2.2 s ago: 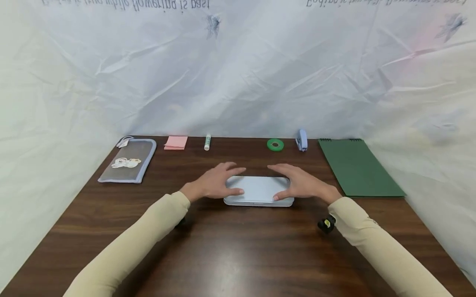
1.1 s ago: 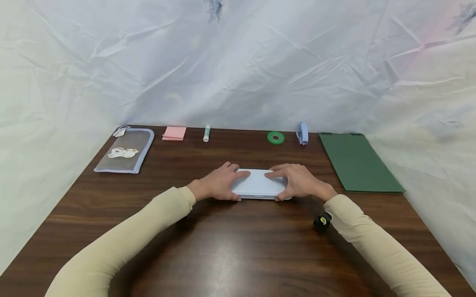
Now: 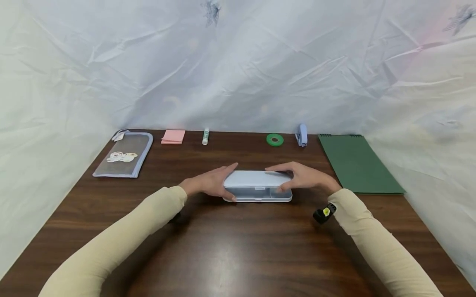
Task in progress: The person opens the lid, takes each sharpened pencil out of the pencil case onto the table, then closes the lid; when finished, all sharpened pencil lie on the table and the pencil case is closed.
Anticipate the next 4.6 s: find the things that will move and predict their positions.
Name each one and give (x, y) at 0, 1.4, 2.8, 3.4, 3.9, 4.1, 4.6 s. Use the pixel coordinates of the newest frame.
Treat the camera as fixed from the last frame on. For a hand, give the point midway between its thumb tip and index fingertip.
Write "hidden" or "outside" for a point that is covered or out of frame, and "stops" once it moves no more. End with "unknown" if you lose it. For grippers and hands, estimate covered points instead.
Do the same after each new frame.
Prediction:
pale blue pencil case: (258, 186) (257, 176) stops
left hand: (238, 182) (239, 185) (239, 183) (255, 178) (261, 178) stops
right hand: (274, 180) (283, 142) (280, 182) stops

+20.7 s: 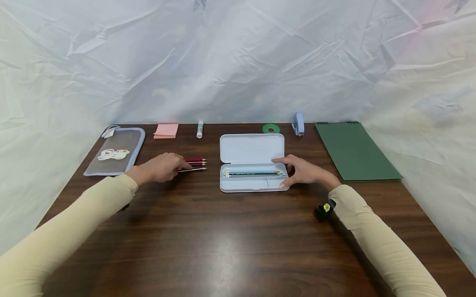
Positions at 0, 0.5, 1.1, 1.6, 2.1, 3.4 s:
black pencil with white eraser: (184, 170) (184, 168) (184, 166) (175, 167) (166, 168) (166, 168)
left hand: (184, 170) (182, 168) (182, 164) (206, 162) (255, 172) (261, 173)

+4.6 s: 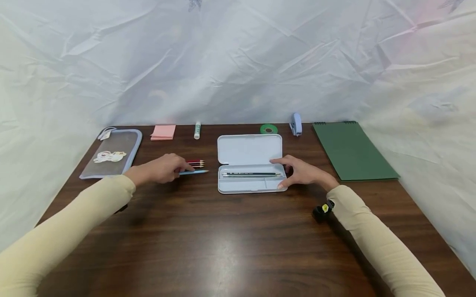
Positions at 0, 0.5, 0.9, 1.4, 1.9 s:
left hand: (185, 173) (177, 172) (179, 170) (180, 169) (205, 168)

